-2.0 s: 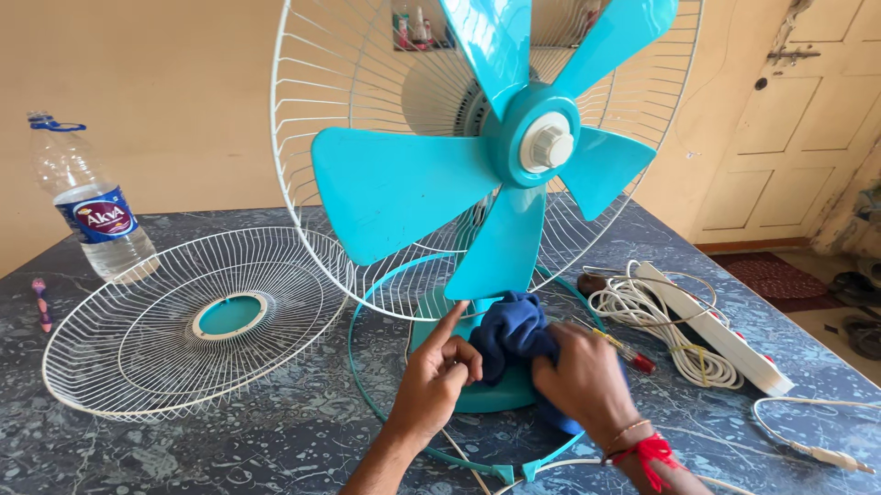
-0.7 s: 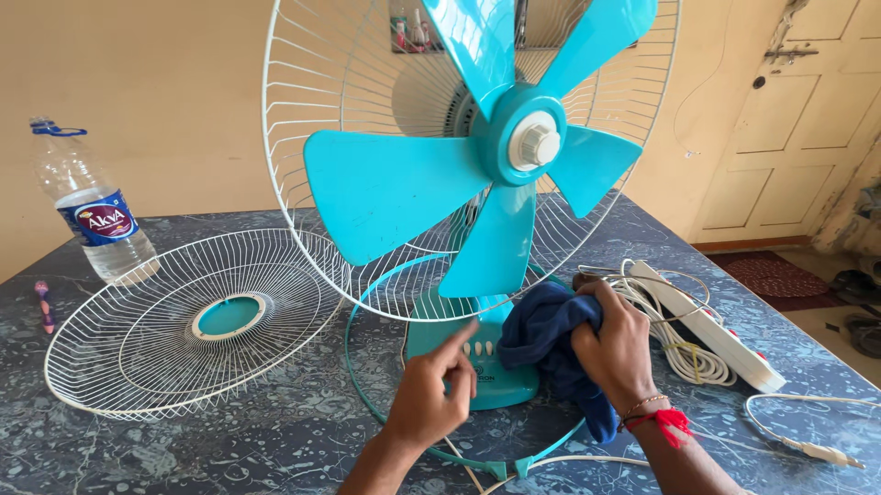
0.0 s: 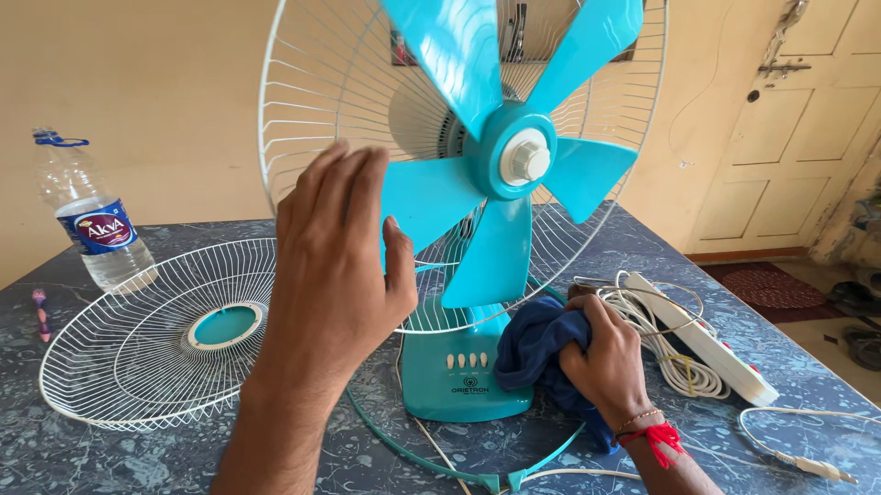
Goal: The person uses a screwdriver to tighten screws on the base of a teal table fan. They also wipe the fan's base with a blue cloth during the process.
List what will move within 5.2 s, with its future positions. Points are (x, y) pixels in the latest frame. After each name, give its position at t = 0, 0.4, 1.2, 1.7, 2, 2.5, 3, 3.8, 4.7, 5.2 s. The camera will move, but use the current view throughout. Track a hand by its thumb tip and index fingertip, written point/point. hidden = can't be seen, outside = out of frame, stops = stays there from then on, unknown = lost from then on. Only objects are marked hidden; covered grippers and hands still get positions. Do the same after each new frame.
dark blue cloth: (548, 355) (548, 356) (573, 334) (565, 246) (507, 309) (513, 388) (501, 412) stops
yellow and red screwdriver: (604, 358) (604, 358) (604, 358) (604, 358) (604, 358) (604, 358) (597, 353) (516, 313) (518, 298) (518, 300)
left hand: (391, 225)/(382, 154) (417, 276)/(399, 245) (474, 333)/(463, 294) (469, 340)/(461, 295) (472, 344)/(459, 295) (475, 353)/(468, 295) (496, 335)/(491, 301) (458, 337)/(456, 307) stops
right hand: (573, 336)/(570, 306) (569, 336)/(567, 307) (616, 310)/(620, 282) (519, 270)/(529, 227) (514, 335)/(503, 297) (513, 454)/(488, 401) (608, 366)/(604, 346) (522, 321)/(516, 311) (527, 319)/(529, 300) (525, 317)/(527, 297)

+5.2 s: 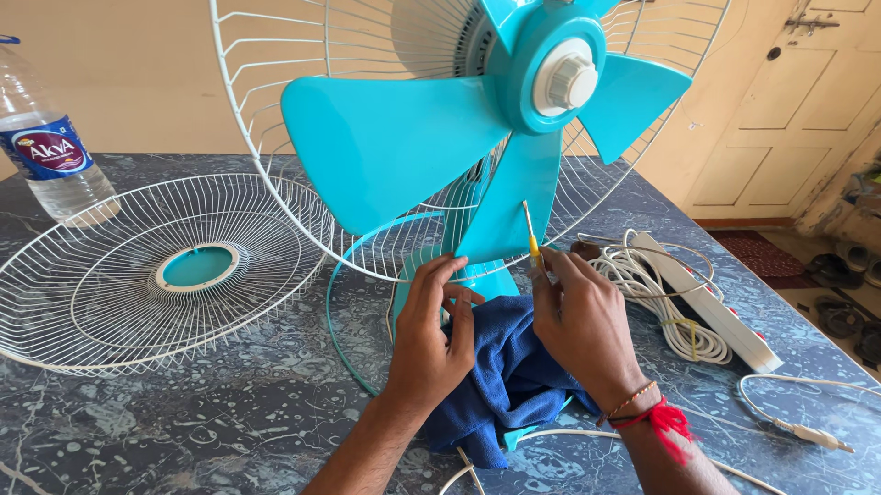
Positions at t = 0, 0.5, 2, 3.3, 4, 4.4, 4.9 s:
yellow and red screwdriver: (534, 252) (534, 254) (539, 248) (537, 273) (545, 263) (539, 272) (547, 276)
right hand: (537, 272)/(540, 249) (539, 275)/(540, 251) (540, 271)/(545, 248) (541, 286)/(543, 267) (546, 284)/(549, 263) (543, 287)/(548, 268) (548, 292)/(551, 275)

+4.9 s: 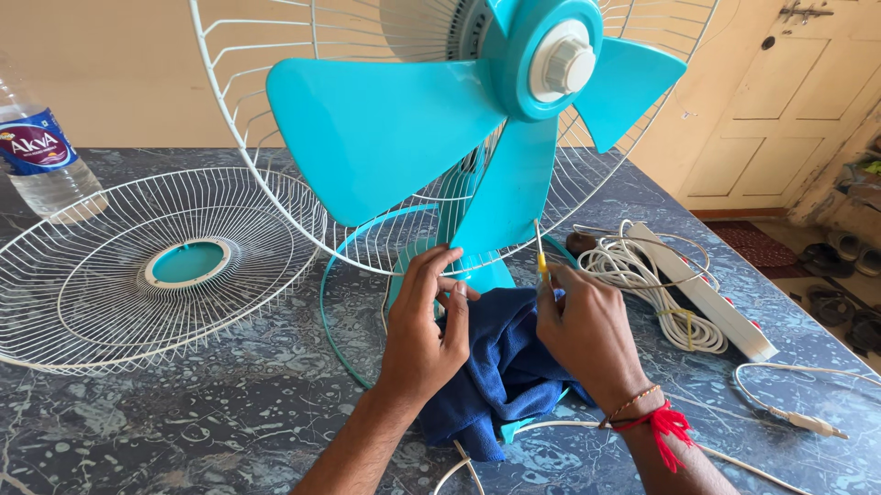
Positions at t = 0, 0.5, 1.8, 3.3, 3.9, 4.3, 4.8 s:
yellow and red screwdriver: (542, 267) (545, 256) (538, 259) (527, 245) (525, 237) (524, 245) (522, 271)
right hand: (543, 282)/(546, 266) (545, 278)/(547, 261) (540, 280)/(542, 263) (528, 270)/(530, 249) (527, 262)/(528, 242) (526, 264)/(529, 242) (523, 288)/(525, 271)

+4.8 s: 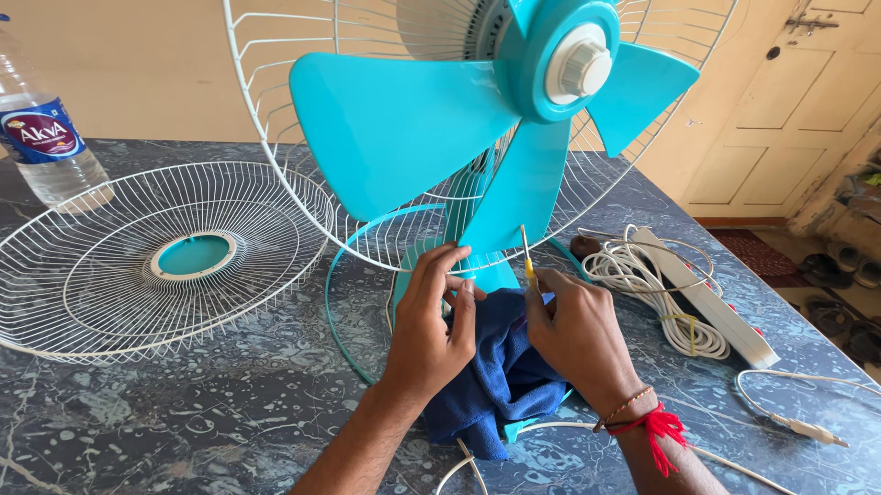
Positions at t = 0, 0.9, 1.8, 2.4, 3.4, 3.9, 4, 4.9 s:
yellow and red screwdriver: (530, 272) (525, 270) (524, 276) (528, 272) (525, 281) (530, 278) (529, 275) (514, 263)
right hand: (531, 290)/(533, 273) (526, 288)/(528, 274) (523, 293)/(525, 282) (527, 291)/(530, 279) (527, 295)/(529, 284) (530, 294)/(534, 284) (528, 292)/(532, 279) (514, 285)/(515, 269)

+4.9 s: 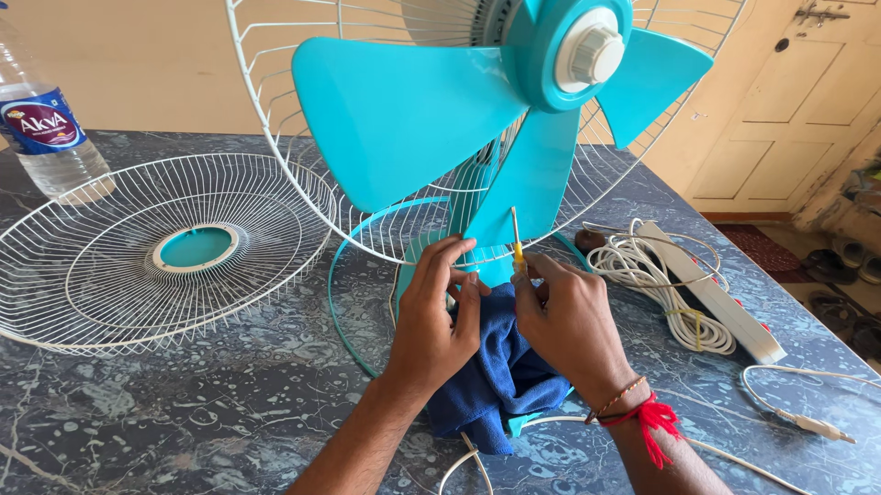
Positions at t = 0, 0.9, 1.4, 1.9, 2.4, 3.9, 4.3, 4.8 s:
yellow and red screwdriver: (519, 257) (519, 248) (510, 262) (506, 266) (493, 262) (491, 259) (494, 256) (496, 252)
left hand: (473, 278)/(473, 242) (472, 277)/(474, 241) (469, 277)/(472, 241) (471, 276)/(471, 242) (471, 277)/(473, 247) (463, 288)/(458, 279) stops
right hand: (519, 279)/(520, 263) (518, 269)/(521, 259) (510, 283)/(512, 267) (505, 281)/(507, 267) (495, 287)/(495, 272) (490, 281)/(491, 267) stops

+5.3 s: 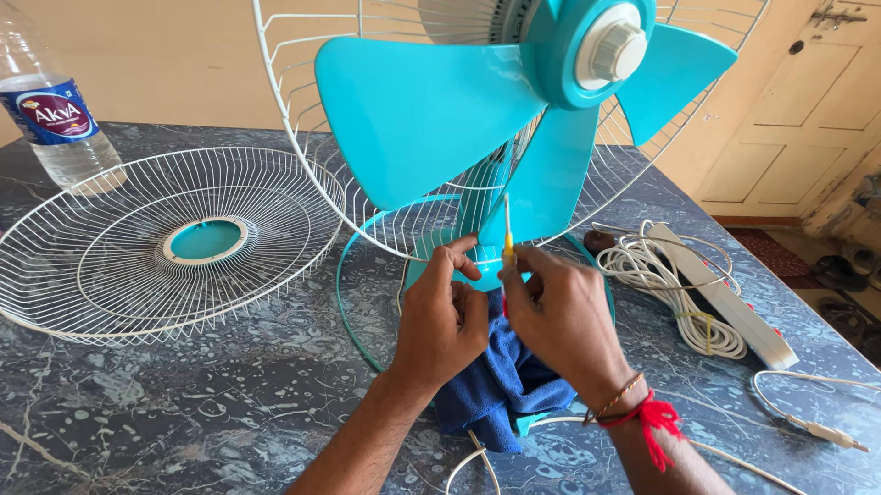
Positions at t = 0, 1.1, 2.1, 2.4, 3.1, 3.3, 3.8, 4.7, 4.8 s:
yellow and red screwdriver: (509, 249) (512, 255) (498, 277) (496, 278) (540, 280) stops
right hand: (508, 267)/(509, 253) (507, 283)/(508, 273) (500, 298)/(499, 284) (496, 300)/(495, 287) (538, 298)/(542, 284) (539, 294)/(543, 285) (542, 297)/(530, 300) (545, 292)/(534, 286) (542, 295)/(533, 287)

